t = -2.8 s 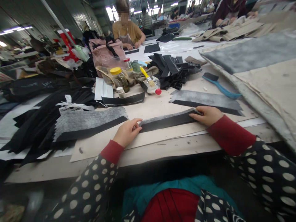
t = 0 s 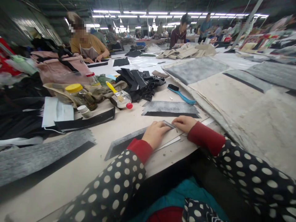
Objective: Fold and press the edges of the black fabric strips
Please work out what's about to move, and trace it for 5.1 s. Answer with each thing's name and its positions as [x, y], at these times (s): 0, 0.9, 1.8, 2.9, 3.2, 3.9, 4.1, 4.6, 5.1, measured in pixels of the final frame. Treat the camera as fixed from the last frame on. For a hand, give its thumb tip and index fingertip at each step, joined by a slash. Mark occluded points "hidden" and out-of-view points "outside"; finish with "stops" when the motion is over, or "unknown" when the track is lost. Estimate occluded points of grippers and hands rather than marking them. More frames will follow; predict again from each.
left hand: [166, 131]/[171, 129] [168, 132]/[173, 131] [166, 131]/[171, 126] [168, 133]/[172, 129] [164, 130]/[168, 129] [160, 129]/[163, 123] [162, 129]/[165, 123] [161, 128]/[160, 117] [161, 129]/[159, 121]
right hand: [176, 123]/[172, 124] [174, 126]/[173, 127] [175, 129]/[171, 129] [174, 127]/[166, 126] [171, 127]/[167, 128] [171, 127]/[164, 125] [171, 127]/[164, 126] [179, 129]/[172, 128] [164, 123]/[163, 123]

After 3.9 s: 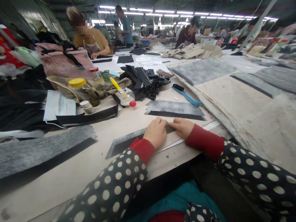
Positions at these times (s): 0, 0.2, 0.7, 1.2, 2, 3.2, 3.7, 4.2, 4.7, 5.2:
black fabric strip with grey interfacing: [139, 134] [139, 135] [139, 134] [138, 135] [139, 134] [155, 132] [148, 134] [147, 136] [143, 137] [142, 139]
left hand: [164, 129]/[167, 124] [166, 129]/[169, 123] [165, 129]/[164, 117] [165, 129]/[163, 122] [161, 125]/[164, 123] [152, 128]/[156, 127] [142, 130]/[147, 127] [140, 132]/[146, 132] [129, 135]/[135, 131] [129, 137]/[137, 136]
right hand: [175, 128]/[168, 125] [175, 127]/[168, 126] [183, 130]/[176, 129] [167, 123]/[166, 123] [171, 123]/[165, 122] [164, 127]/[158, 127] [157, 130]/[159, 129] [154, 131]/[152, 133] [149, 133]/[145, 130] [147, 135]/[142, 135]

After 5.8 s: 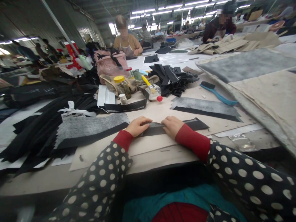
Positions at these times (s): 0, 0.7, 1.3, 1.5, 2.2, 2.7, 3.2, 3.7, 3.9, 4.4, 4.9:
black fabric strip with grey interfacing: [162, 129] [176, 126] [170, 129] [176, 135] [186, 138] [176, 149] [178, 153] stops
left hand: [148, 125]/[152, 122] [147, 128]/[153, 128] [151, 131]/[153, 127] [148, 129]/[150, 120] [155, 121]/[158, 112] [154, 119]/[153, 109] [152, 122]/[155, 117] [149, 121]/[153, 120] [149, 121]/[153, 121] [150, 122]/[154, 123] [155, 123]/[158, 116]
right hand: [163, 127]/[162, 124] [156, 127]/[156, 129] [183, 124]/[180, 125] [192, 136]/[185, 133] [191, 131]/[183, 128] [164, 135]/[162, 133] [158, 122]/[154, 119] [160, 121]/[156, 120] [160, 121]/[156, 121] [160, 122]/[156, 122] [163, 116]/[160, 116]

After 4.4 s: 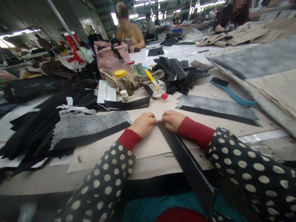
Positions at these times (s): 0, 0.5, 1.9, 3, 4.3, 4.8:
black fabric strip with grey interfacing: [185, 160] [186, 159] [182, 162] [184, 154] [187, 155] [187, 160]
left hand: [154, 122]/[159, 123] [160, 123]/[164, 116] [157, 124]/[162, 124] [161, 118]/[161, 120] [163, 120]/[164, 121] [164, 120]/[165, 123]
right hand: [166, 123]/[161, 122] [169, 116]/[165, 116] [170, 123]/[168, 124] [167, 124]/[164, 126] [166, 122]/[170, 128] [163, 123]/[166, 128]

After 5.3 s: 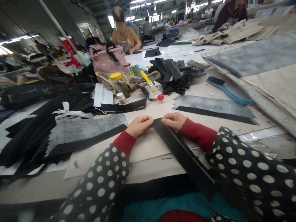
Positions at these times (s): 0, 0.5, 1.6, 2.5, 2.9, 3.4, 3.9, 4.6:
black fabric strip with grey interfacing: [183, 155] [185, 149] [172, 139] hidden hidden hidden hidden hidden
black fabric strip with grey interfacing: [214, 109] [214, 109] [214, 109] [214, 109] [214, 109] [215, 107] [215, 107] [227, 73]
left hand: [155, 119]/[153, 124] [155, 119]/[149, 124] [150, 114]/[147, 121] [153, 117]/[155, 123] [154, 117]/[156, 123] [162, 124]/[165, 123] [188, 113]/[187, 112] [188, 113]/[185, 112]
right hand: [161, 120]/[166, 125] [161, 119]/[169, 124] [178, 142]/[174, 141] unknown

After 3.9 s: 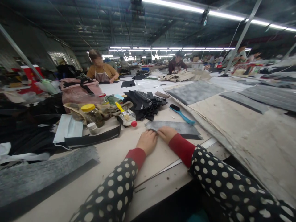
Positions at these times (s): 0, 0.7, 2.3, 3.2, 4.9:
black fabric strip with grey interfacing: [176, 129] [179, 103] hidden [141, 159] [143, 159]
black fabric strip with grey interfacing: [44, 179] [44, 179] [44, 179] [44, 179] [26, 189]
left hand: [158, 137]/[157, 136] [157, 137]/[156, 136] [147, 154]/[150, 149] [91, 171]/[92, 168] [69, 163]/[74, 166]
right hand: [159, 132]/[158, 134] [188, 117]/[188, 117] unknown

